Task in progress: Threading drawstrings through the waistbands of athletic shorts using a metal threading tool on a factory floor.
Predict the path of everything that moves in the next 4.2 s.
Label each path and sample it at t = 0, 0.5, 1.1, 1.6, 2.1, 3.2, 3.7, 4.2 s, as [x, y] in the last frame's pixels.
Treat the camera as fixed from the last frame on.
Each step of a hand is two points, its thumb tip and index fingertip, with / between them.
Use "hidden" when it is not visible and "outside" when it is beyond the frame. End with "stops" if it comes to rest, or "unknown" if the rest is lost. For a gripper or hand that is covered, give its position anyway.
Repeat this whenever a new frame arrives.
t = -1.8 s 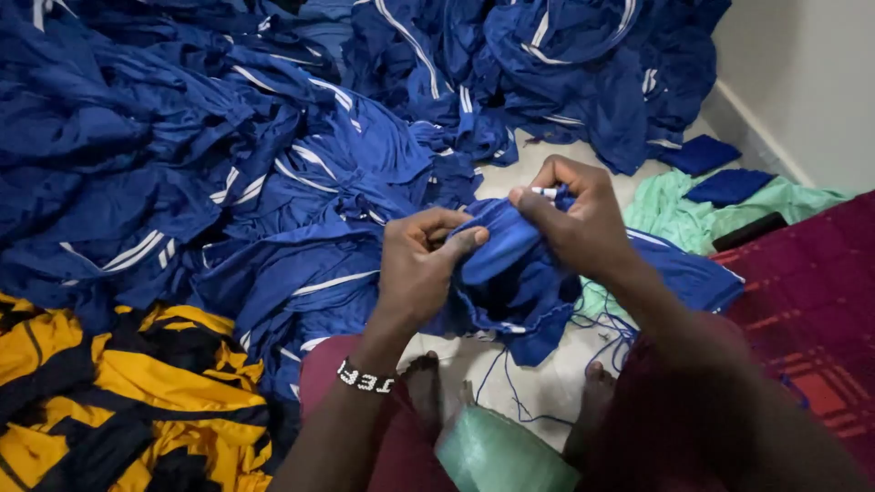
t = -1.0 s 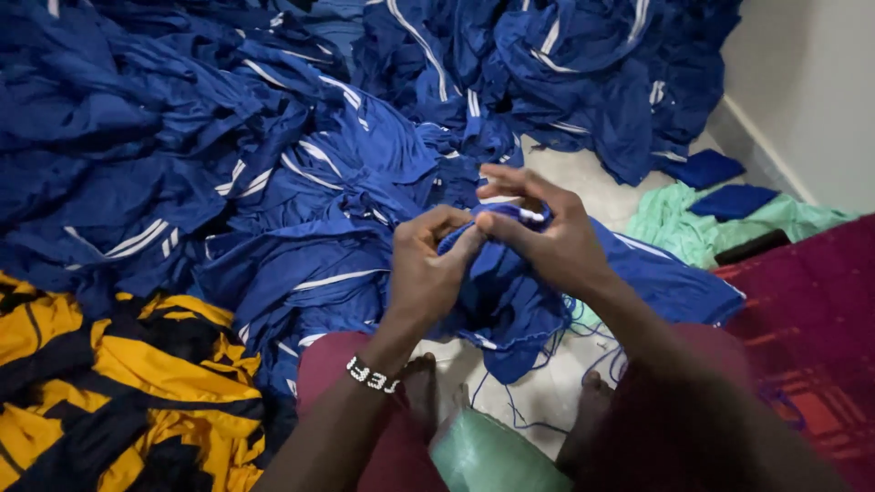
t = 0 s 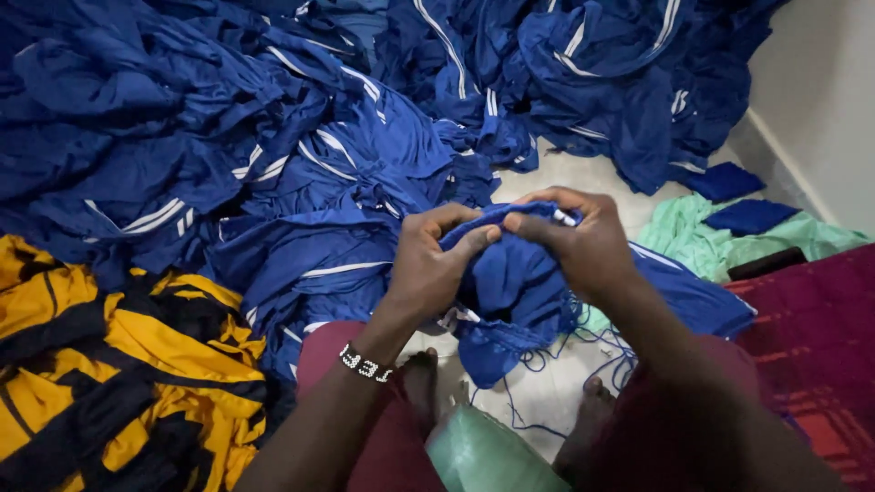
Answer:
blue shorts with white stripes: [511, 290] [523, 293] [511, 289] [497, 289] [483, 294] [493, 298] [496, 271] [492, 287]
left hand: [496, 236]/[496, 232] [505, 251]/[506, 249] [496, 236]/[479, 280] [472, 246]/[454, 299] [493, 347]/[487, 396] [464, 247]/[460, 243] [422, 261]/[449, 233] [467, 242]/[466, 242]
right hand: [503, 229]/[515, 207] [525, 217]/[539, 226] [537, 206]/[525, 245] [501, 286]/[525, 261] [515, 219]/[520, 216] [457, 238]/[456, 205] [519, 195]/[531, 195] [488, 209]/[495, 202]

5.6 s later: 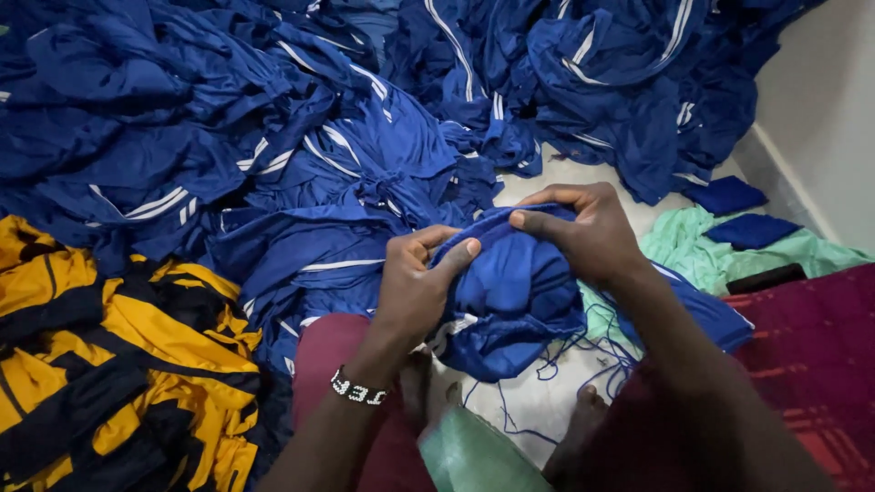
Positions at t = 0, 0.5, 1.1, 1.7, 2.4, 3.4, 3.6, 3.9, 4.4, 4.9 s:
blue shorts with white stripes: [509, 290] [504, 310] [518, 302] [514, 304] [519, 298] [499, 328] [484, 347] [487, 298] [511, 287] [503, 298]
left hand: [483, 248]/[486, 251] [484, 262]/[483, 244] [499, 263]/[500, 274] [507, 243]/[490, 290] [500, 257]/[483, 314] [483, 439]/[494, 469] [450, 401]/[454, 421] [487, 229]/[495, 236] [468, 247]/[476, 200] [487, 241]/[489, 241]
right hand: [514, 226]/[517, 220] [488, 255]/[487, 237] [513, 237]/[516, 222] [576, 166]/[526, 247] [569, 149]/[534, 224] [587, 213]/[586, 200] [543, 260]/[524, 220] [507, 226]/[514, 223] [520, 213]/[527, 202] [519, 211]/[512, 197]

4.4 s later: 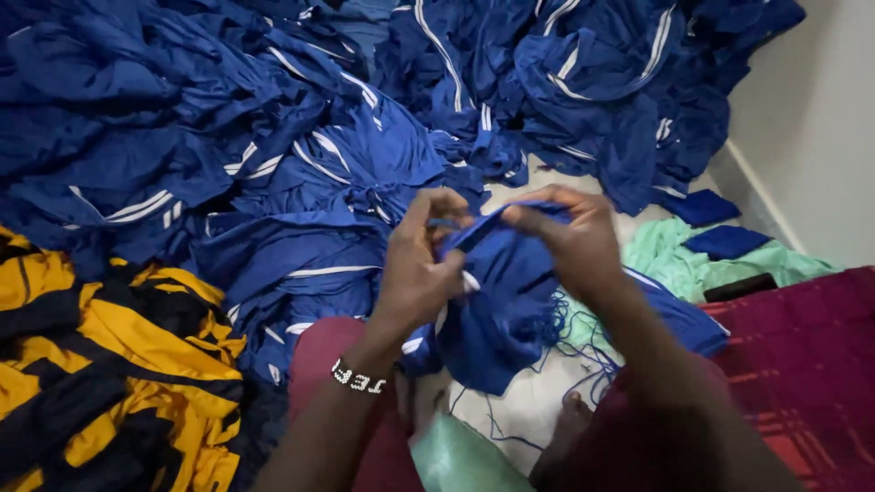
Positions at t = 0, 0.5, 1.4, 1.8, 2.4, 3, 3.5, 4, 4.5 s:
blue shorts with white stripes: [495, 294] [487, 305] [499, 310] [500, 315] [507, 289] [496, 299] [472, 345] [505, 294] [480, 279]
left hand: [453, 254]/[462, 208] [472, 248]/[474, 248] [491, 255]/[489, 260] [497, 245]/[480, 283] [475, 254]/[461, 312] [531, 382]/[514, 428] [442, 279]/[440, 282] [472, 247]/[466, 243] [418, 260]/[436, 235]
right hand: [505, 221]/[511, 210] [504, 219]/[497, 205] [506, 232]/[511, 247] [522, 195]/[476, 243] [552, 180]/[564, 189] [549, 217]/[543, 206] [537, 323]/[469, 226] [489, 215]/[504, 199] [544, 196]/[552, 201]

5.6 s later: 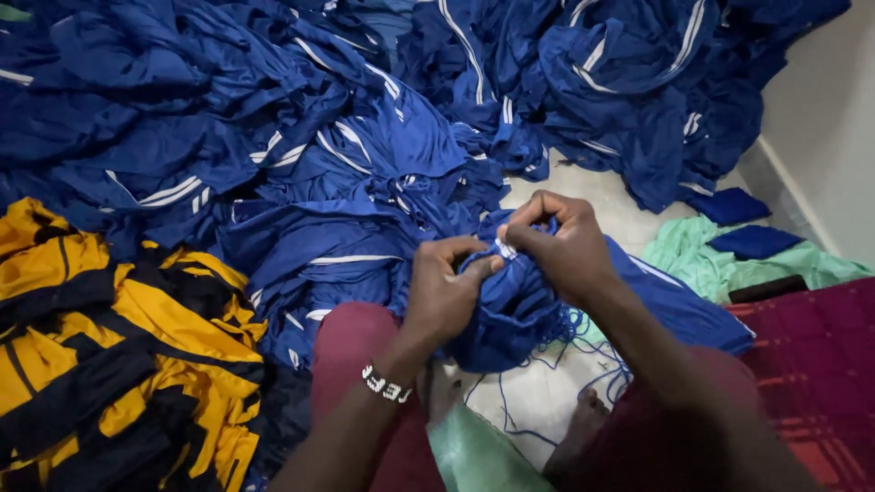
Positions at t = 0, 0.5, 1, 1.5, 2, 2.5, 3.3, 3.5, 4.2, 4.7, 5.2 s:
blue shorts with white stripes: [509, 303] [503, 302] [525, 283] [528, 302] [503, 295] [495, 287] [492, 282] [502, 277] [505, 295] [508, 277] [495, 307]
left hand: [501, 264]/[501, 262] [512, 259]/[502, 275] [473, 309]/[482, 324] [552, 417]/[514, 462] [519, 205]/[520, 195] [503, 215]/[506, 195] [493, 215]/[492, 217] [500, 213]/[499, 214] [513, 234]/[514, 233] [475, 245]/[499, 222] [502, 242]/[502, 242]
right hand: [501, 236]/[509, 236] [536, 194]/[489, 232] [608, 168]/[608, 193] [586, 185]/[596, 189] [521, 197]/[523, 206] [495, 223]/[499, 186] [511, 196]/[505, 178] [540, 183]/[538, 181] [522, 207]/[524, 199] [533, 199]/[546, 193] [504, 211]/[505, 209]

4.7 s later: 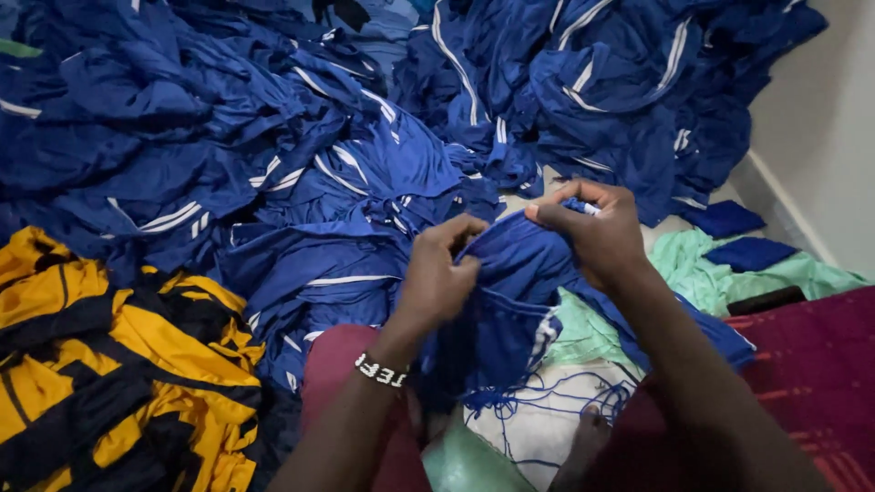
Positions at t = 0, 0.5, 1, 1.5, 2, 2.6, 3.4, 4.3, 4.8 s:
blue shorts with white stripes: [503, 294] [491, 324] [496, 308] [489, 327] [491, 316] [477, 337] [468, 346] stops
left hand: [470, 263]/[493, 240] [496, 260]/[496, 260] [478, 276]/[500, 248] [511, 270]/[506, 272] [491, 229]/[500, 200] [491, 226]/[483, 210] [510, 249]/[515, 274] [543, 250]/[533, 249] [506, 255]/[490, 265]
right hand: [525, 217]/[537, 212] [498, 230]/[498, 228] [524, 233]/[530, 226] [506, 245]/[515, 264] [533, 198]/[517, 221] [480, 263]/[472, 238] [524, 226]/[488, 226] [528, 235]/[505, 230] [520, 228]/[488, 241]

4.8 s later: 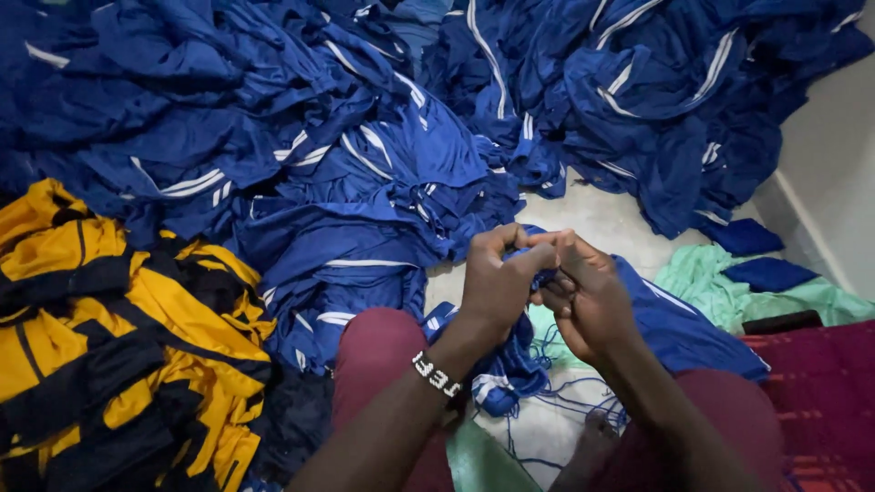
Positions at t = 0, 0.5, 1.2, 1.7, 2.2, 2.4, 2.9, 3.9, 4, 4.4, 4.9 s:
blue shorts with white stripes: [506, 342] [611, 274] [557, 324] [527, 308] [552, 344] [548, 342] [534, 348] [536, 357] [538, 353] [522, 352] [522, 361]
left hand: [549, 254]/[531, 263] [531, 307]/[561, 305] [567, 328]/[557, 340] [544, 294]/[543, 289] [545, 274]/[546, 272] [540, 286]/[540, 291] [551, 274]/[552, 274] [542, 303]/[541, 313] [544, 291]/[542, 305] [531, 280]/[531, 297] [532, 312]/[529, 311]
right hand: [565, 228]/[528, 238] [769, 173]/[725, 179] [704, 190]/[698, 212] [524, 260]/[516, 268] [576, 276]/[574, 274] [573, 286]/[572, 286] [549, 278]/[560, 267] [549, 291]/[549, 288] [557, 273]/[562, 278] [534, 295]/[536, 282] [530, 307]/[530, 296]

